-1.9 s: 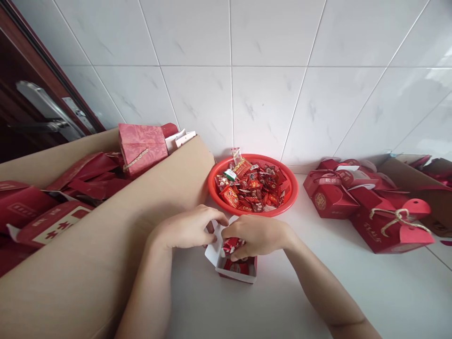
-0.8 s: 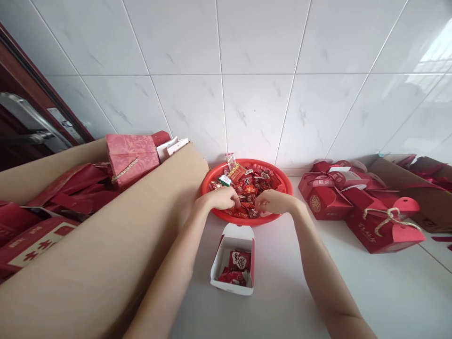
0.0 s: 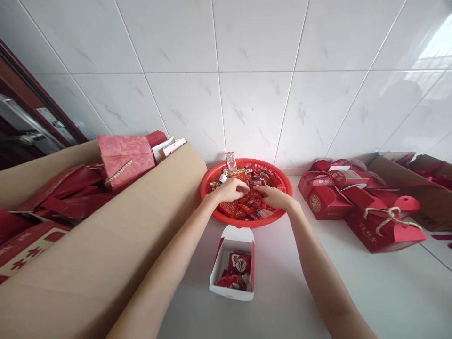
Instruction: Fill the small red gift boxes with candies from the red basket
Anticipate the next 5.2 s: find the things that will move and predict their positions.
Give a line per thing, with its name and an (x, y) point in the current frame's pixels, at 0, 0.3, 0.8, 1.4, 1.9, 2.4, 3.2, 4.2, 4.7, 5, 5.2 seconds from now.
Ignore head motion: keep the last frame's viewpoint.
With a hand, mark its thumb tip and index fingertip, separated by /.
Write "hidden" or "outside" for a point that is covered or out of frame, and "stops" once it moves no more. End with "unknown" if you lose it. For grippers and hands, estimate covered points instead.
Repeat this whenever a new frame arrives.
yellow candy bar with dark blue ends: hidden hidden hidden hidden hidden hidden (261, 196) (284, 218) (393, 271) (401, 272) (407, 273)
left hand: (242, 196)/(251, 193) (256, 217)/(268, 217) (241, 189)/(249, 192) (245, 205)/(254, 194) (251, 213)/(256, 199) (245, 212)/(254, 200) (266, 205)/(265, 202) (271, 214)/(270, 216) (230, 187)/(230, 184) (239, 198)/(242, 197) (242, 214)/(249, 212)
right hand: (267, 201)/(252, 186) (270, 192)/(256, 179) (268, 195)/(255, 192) (268, 215)/(255, 215) (259, 218)/(255, 216) (256, 215)/(251, 217) (263, 190)/(265, 195) (278, 218)/(276, 210) (392, 254)/(387, 259) (370, 232)/(363, 231) (309, 204)/(300, 204)

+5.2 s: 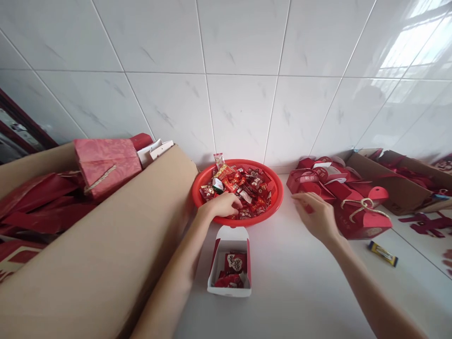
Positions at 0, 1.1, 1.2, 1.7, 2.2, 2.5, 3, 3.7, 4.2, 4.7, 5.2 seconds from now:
long gold candy packet with red print: hidden hidden hidden hidden hidden hidden hidden hidden hidden (222, 199) (245, 185)
left hand: (235, 214)/(242, 213) (226, 201)/(223, 193) (228, 208)/(222, 199) (238, 212)/(228, 205) (239, 216)/(229, 208) (244, 210)/(238, 207) (221, 197)/(220, 201) (237, 186)/(239, 179) (216, 210)/(226, 201) (232, 197)/(227, 196) (240, 181)/(239, 182)
right hand: (298, 200)/(291, 200) (257, 189)/(252, 177) (253, 196)/(246, 184) (247, 213)/(244, 210) (258, 185)/(253, 181) (253, 192)/(245, 189) (253, 195)/(253, 197) (247, 183)/(248, 172) (253, 180)/(253, 176) (253, 179)/(250, 174) (242, 183)/(243, 183)

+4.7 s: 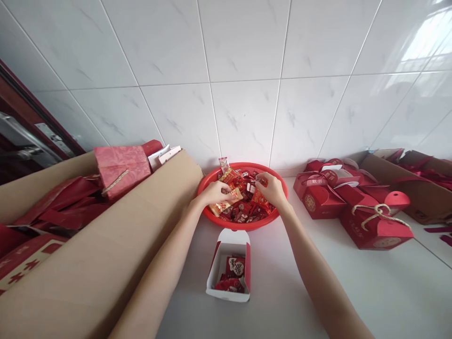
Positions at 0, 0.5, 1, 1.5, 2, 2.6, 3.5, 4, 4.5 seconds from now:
long gold candy packet with red print: (226, 202) (248, 188) (256, 185) (256, 180) (248, 189) (255, 197) (257, 199) (256, 199) (253, 196)
left hand: (236, 200)/(231, 199) (243, 185)/(242, 185) (231, 222)/(230, 215) (231, 220)/(233, 216) (247, 191)/(240, 193) (240, 193)/(237, 184) (235, 187)/(232, 184) (235, 180)/(237, 175) (238, 189)/(235, 187)
right hand: (257, 183)/(254, 177) (244, 186)/(246, 187) (255, 185)/(258, 187) (258, 185)/(255, 177) (240, 190)/(241, 184) (244, 186)/(244, 184) (244, 193)/(246, 191) (240, 186)/(238, 187) (245, 179)/(248, 182)

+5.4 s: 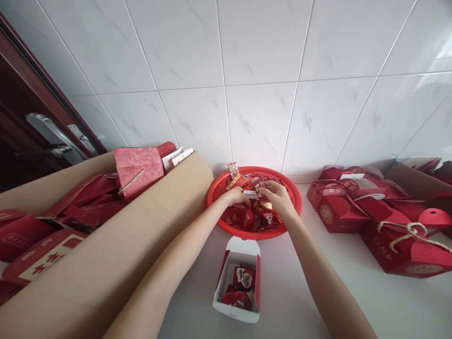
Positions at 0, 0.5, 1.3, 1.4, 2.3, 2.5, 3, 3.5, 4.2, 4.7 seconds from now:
white candy packet with green edge: (249, 194) (253, 191) (250, 195) (250, 194) (259, 197) (257, 201) stops
left hand: (250, 206)/(251, 200) (261, 196)/(264, 186) (233, 195)/(242, 193) (232, 201)/(240, 198) (239, 204)/(239, 203) (236, 193)/(233, 194) (237, 200)/(245, 190) (246, 193)/(247, 183) (240, 214)/(245, 206) (244, 213)/(247, 210)

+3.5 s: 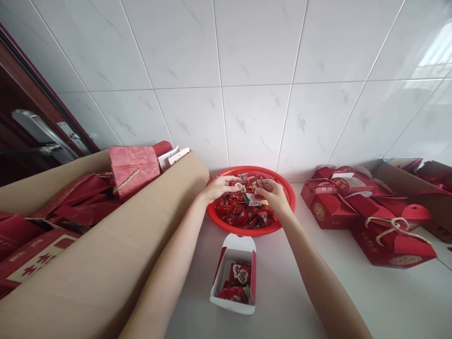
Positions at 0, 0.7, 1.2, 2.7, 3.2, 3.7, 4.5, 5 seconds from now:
white candy packet with green edge: (252, 200) (252, 200) (252, 199) (244, 208) (222, 198) (226, 200) hidden hidden
small red candy with white emblem: hidden hidden (260, 191) (263, 185) (270, 182) stops
left hand: (242, 192)/(243, 182) (236, 213)/(241, 204) (240, 212)/(243, 208) (238, 214)/(243, 204) (222, 190)/(230, 182) (243, 196)/(244, 198) (245, 194)/(246, 195) (245, 199)/(243, 195)
right hand: (253, 187)/(257, 186) (259, 189)/(262, 187) (259, 189)/(262, 187) (258, 181)/(259, 184) (259, 184)/(270, 183) (264, 184)/(268, 184) stops

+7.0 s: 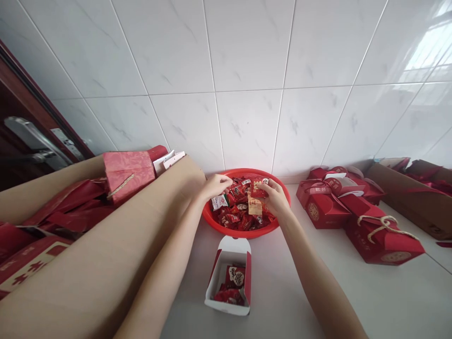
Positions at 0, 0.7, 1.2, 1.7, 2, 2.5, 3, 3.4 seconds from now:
left hand: (234, 185)/(236, 185) (238, 198)/(240, 192) (234, 196)/(230, 197) (235, 197)/(243, 197) (228, 199)/(241, 201) (227, 229)/(240, 214) (234, 199)/(235, 190) (228, 197)/(234, 195)

